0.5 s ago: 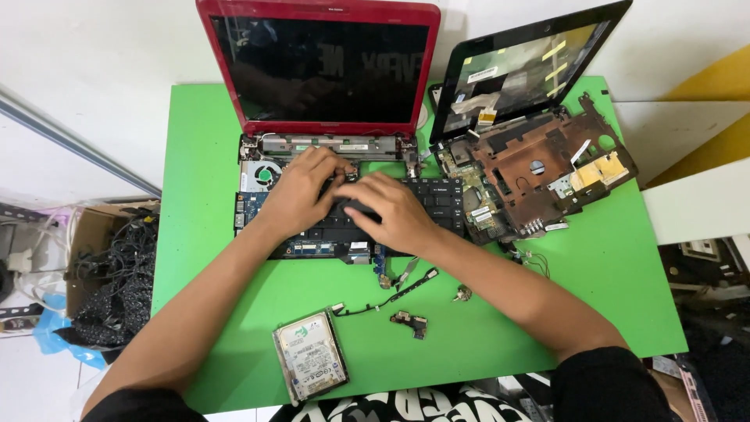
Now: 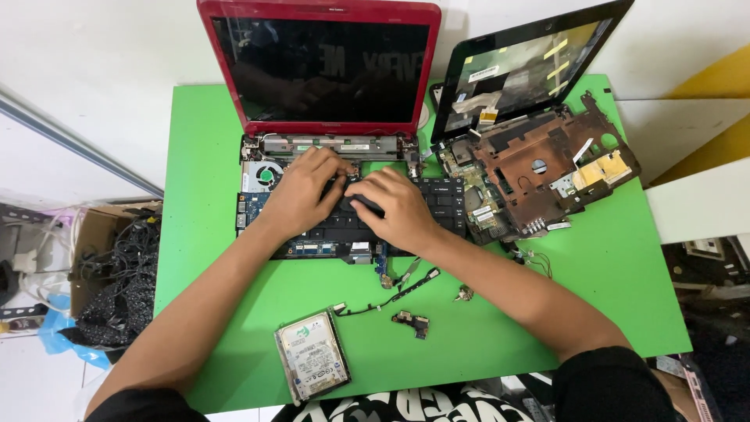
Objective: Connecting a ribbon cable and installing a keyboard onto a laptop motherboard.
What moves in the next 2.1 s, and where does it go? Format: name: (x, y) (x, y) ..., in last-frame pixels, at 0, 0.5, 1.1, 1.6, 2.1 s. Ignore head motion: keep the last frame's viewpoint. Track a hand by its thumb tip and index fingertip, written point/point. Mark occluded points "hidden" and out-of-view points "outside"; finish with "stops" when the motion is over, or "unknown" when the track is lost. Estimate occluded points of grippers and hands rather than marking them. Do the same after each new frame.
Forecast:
right hand: (353, 199)/(345, 192) (357, 210)/(340, 203) (351, 205)/(338, 197) (354, 194)/(346, 183) (362, 185)/(360, 172)

